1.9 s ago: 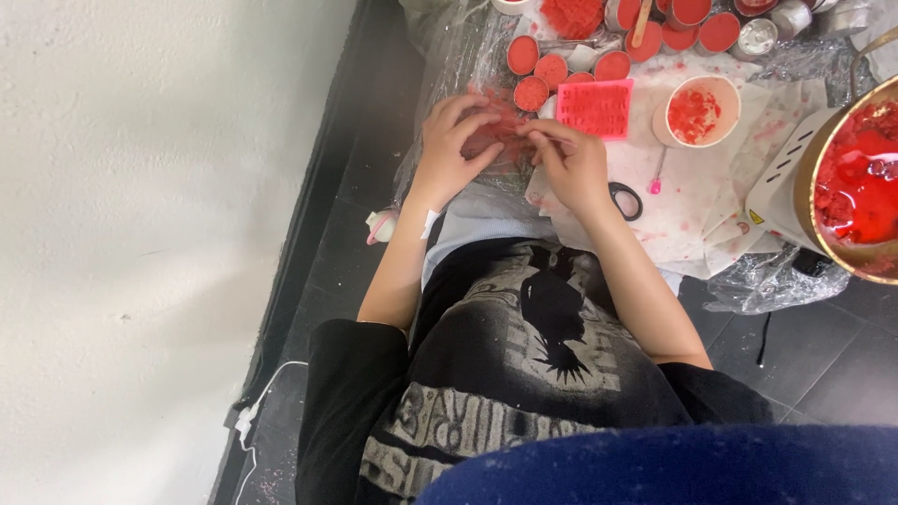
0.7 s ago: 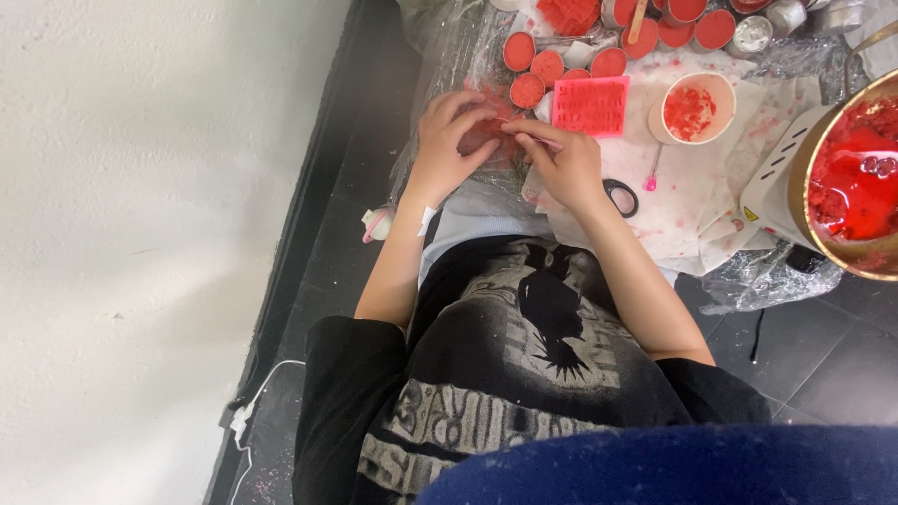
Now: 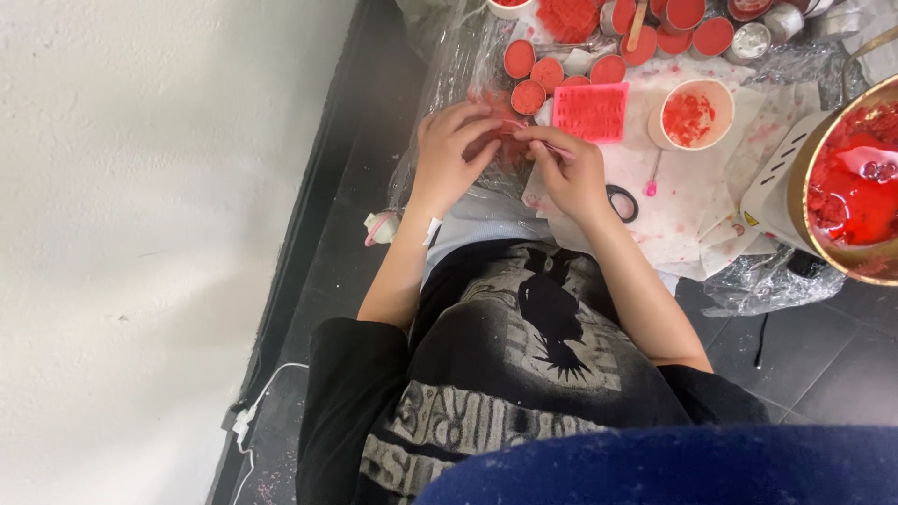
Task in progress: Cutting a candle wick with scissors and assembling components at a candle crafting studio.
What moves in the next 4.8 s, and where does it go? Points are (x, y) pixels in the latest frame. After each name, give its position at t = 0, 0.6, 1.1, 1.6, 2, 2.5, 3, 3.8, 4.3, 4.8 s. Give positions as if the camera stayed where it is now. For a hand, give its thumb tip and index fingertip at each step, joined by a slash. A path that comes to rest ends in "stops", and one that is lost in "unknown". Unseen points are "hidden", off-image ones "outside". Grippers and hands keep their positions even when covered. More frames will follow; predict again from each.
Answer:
left hand: (496, 146)/(495, 125) (499, 145)/(497, 133) (494, 137)/(494, 130) (493, 130)/(491, 121) (492, 146)/(493, 129) (496, 141)/(496, 131) (495, 131)/(497, 113) (497, 124)/(493, 114) (493, 128)/(491, 119) (485, 142)/(489, 121)

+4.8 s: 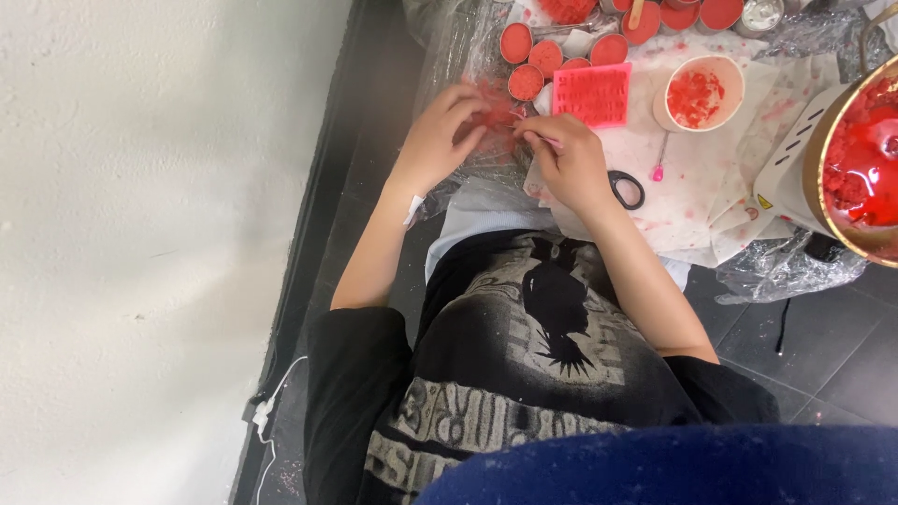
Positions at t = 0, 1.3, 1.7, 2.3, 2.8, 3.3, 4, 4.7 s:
pink tweezers: (543, 136) (560, 122) (561, 124) (561, 124) (558, 126) (563, 126) (562, 122) (528, 135)
left hand: (482, 131)/(486, 109) (491, 133)/(495, 121) (490, 124)/(487, 114) (481, 105)/(477, 96) (505, 129)/(503, 116) (568, 85)/(569, 69) (594, 53)/(612, 30) (472, 120)/(479, 102)
right hand: (527, 137)/(521, 131) (549, 117)/(536, 123) (548, 119)/(535, 122) (548, 121)/(534, 122) (546, 121)/(532, 122) (546, 121)/(534, 119) (545, 122)/(545, 111) (518, 139)/(518, 122)

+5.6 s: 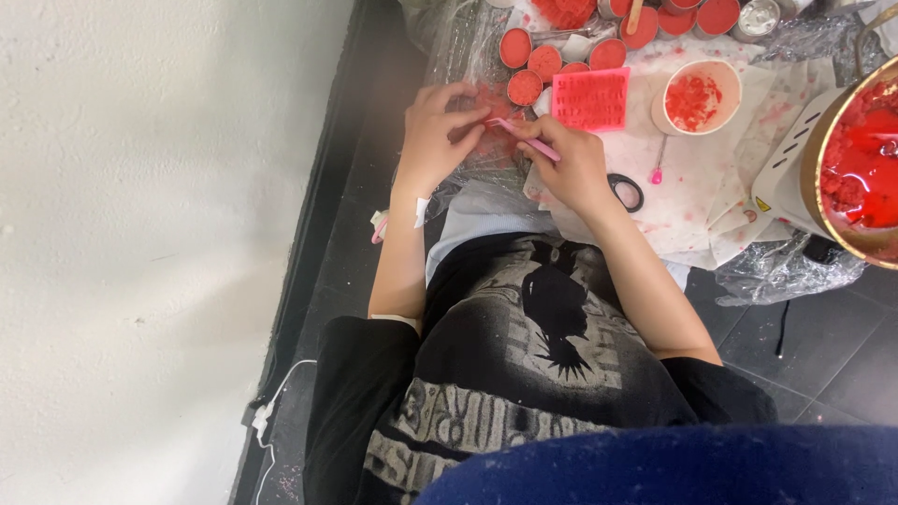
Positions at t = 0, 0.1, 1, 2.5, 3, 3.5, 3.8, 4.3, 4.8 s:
pink tweezers: (530, 140) (530, 140) (531, 138) (550, 133) (550, 133) (554, 132) (560, 134) (579, 137) (580, 134)
left hand: (480, 130)/(486, 112) (480, 130)/(486, 112) (480, 129)/(487, 111) (472, 137)/(478, 121) (488, 134)/(500, 122) (494, 136)/(515, 138) (494, 142)/(515, 141) (508, 146)/(531, 151) (489, 134)/(503, 138)
right hand: (520, 145)/(525, 134) (518, 146)/(526, 134) (524, 146)/(528, 133) (541, 135)/(541, 127) (538, 135)/(540, 128) (544, 136)/(544, 128) (551, 140)/(551, 132) (568, 142)/(567, 132) (566, 139)/(568, 128)

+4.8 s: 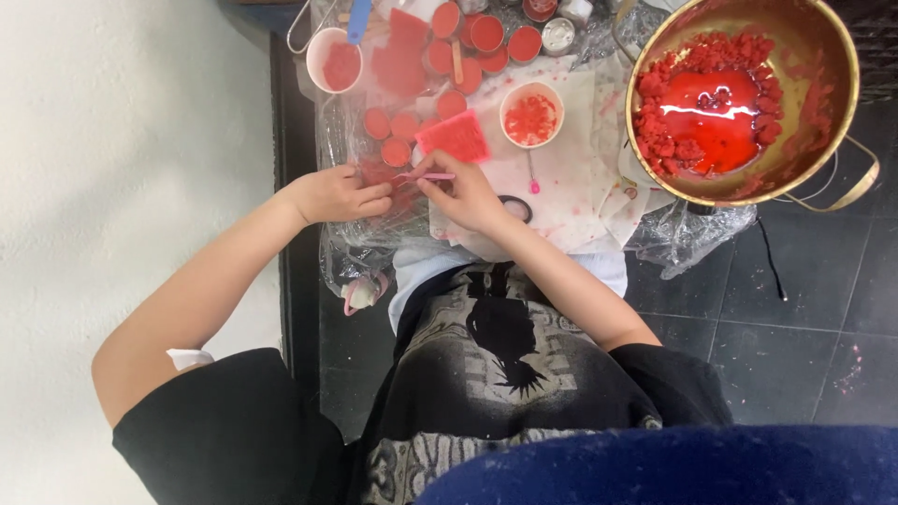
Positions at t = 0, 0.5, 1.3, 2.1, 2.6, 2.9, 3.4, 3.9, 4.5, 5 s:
pink tweezers: (431, 175) (425, 173) hidden (413, 170) (414, 178) (410, 180) (413, 178) (414, 176) (417, 175) (424, 167)
left hand: (369, 198)/(379, 198) (372, 198)/(368, 190) (508, 115)/(512, 106) (344, 161)/(344, 148) (368, 198)/(355, 176) (374, 195)/(362, 179) (373, 190)/(362, 181) (374, 190)/(361, 179) (374, 189)/(359, 178) (384, 187)/(379, 173)
right hand: (421, 183)/(419, 174) (417, 180)/(413, 172) (419, 181)/(420, 141) (407, 177)/(401, 168) (402, 183)/(404, 172) (400, 184)/(400, 175) (401, 181)/(404, 173) (404, 179)/(409, 174) (405, 177)/(411, 175) (410, 167)/(414, 164)

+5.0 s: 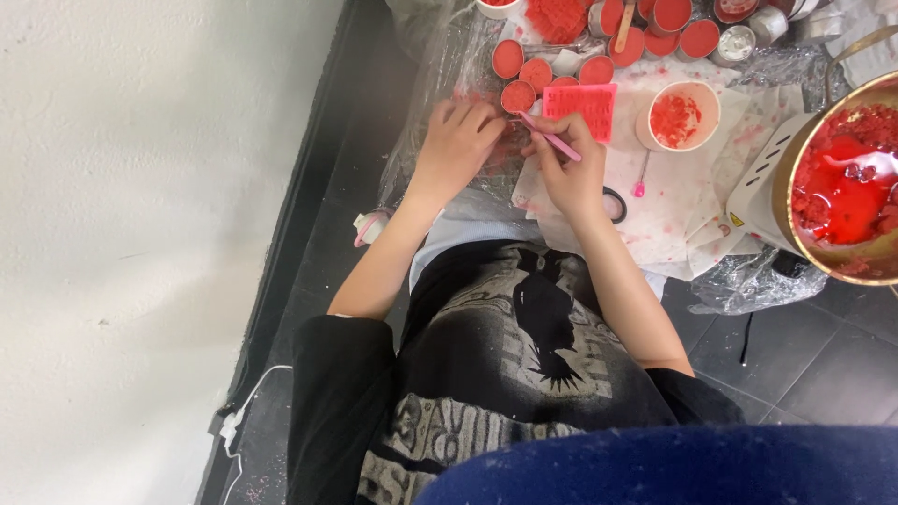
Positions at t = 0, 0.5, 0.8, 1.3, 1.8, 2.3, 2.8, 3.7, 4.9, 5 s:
left hand: (493, 141)/(500, 124) (489, 138)/(488, 122) (479, 137)/(477, 117) (464, 144)/(461, 136) (481, 138)/(475, 134) (465, 136)/(465, 118) (468, 138)/(477, 128) (473, 132)/(472, 117) (458, 134)/(468, 130) (462, 142)/(466, 135)

